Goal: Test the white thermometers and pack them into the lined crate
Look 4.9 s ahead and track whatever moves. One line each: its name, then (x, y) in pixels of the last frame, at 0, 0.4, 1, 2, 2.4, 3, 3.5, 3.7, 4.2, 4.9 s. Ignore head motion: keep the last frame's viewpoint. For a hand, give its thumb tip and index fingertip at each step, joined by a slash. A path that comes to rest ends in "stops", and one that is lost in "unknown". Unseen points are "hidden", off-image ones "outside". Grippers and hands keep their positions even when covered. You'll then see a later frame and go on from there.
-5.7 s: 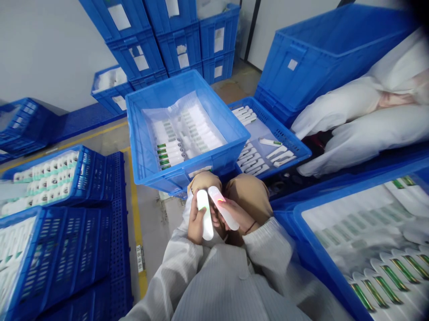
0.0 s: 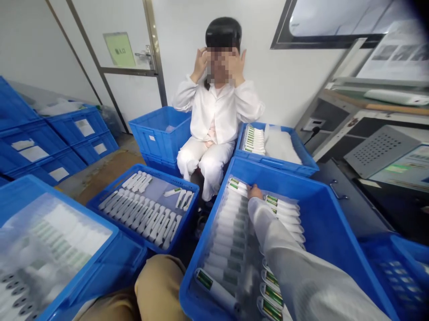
white thermometer: hidden (237, 211) outside outside outside outside outside outside outside outside
white thermometer: hidden (238, 189) outside outside outside outside outside outside outside outside
left hand: outside/(148, 253) outside outside outside outside outside outside outside outside outside

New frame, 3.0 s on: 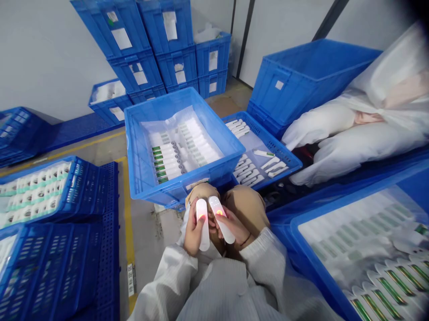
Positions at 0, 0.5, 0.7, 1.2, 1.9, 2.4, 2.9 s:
white thermometer: (222, 220) (222, 219) (223, 220) (223, 220) (226, 211) stops
left hand: (206, 214)/(196, 199) (205, 214)/(197, 199) (206, 214)/(198, 200) (207, 214)/(198, 199) (192, 206)/(206, 204) (196, 207)/(207, 197) (196, 208)/(206, 197)
right hand: (214, 213)/(212, 210) (219, 210)/(214, 213) (217, 211)/(214, 213) (217, 211)/(213, 211) (227, 204)/(223, 209) (229, 203)/(216, 200) (229, 202)/(216, 201)

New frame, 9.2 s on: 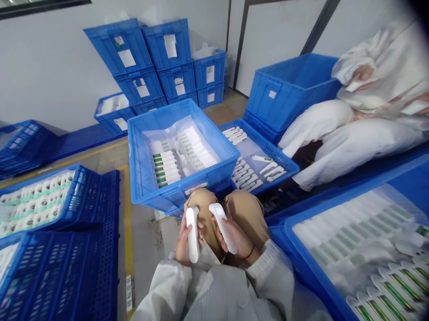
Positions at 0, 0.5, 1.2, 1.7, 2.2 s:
white thermometer: (192, 235) (191, 235) (198, 237) (200, 235) (201, 233)
right hand: (221, 218)/(212, 220) (222, 217)/(212, 220) (215, 224)/(211, 222) stops

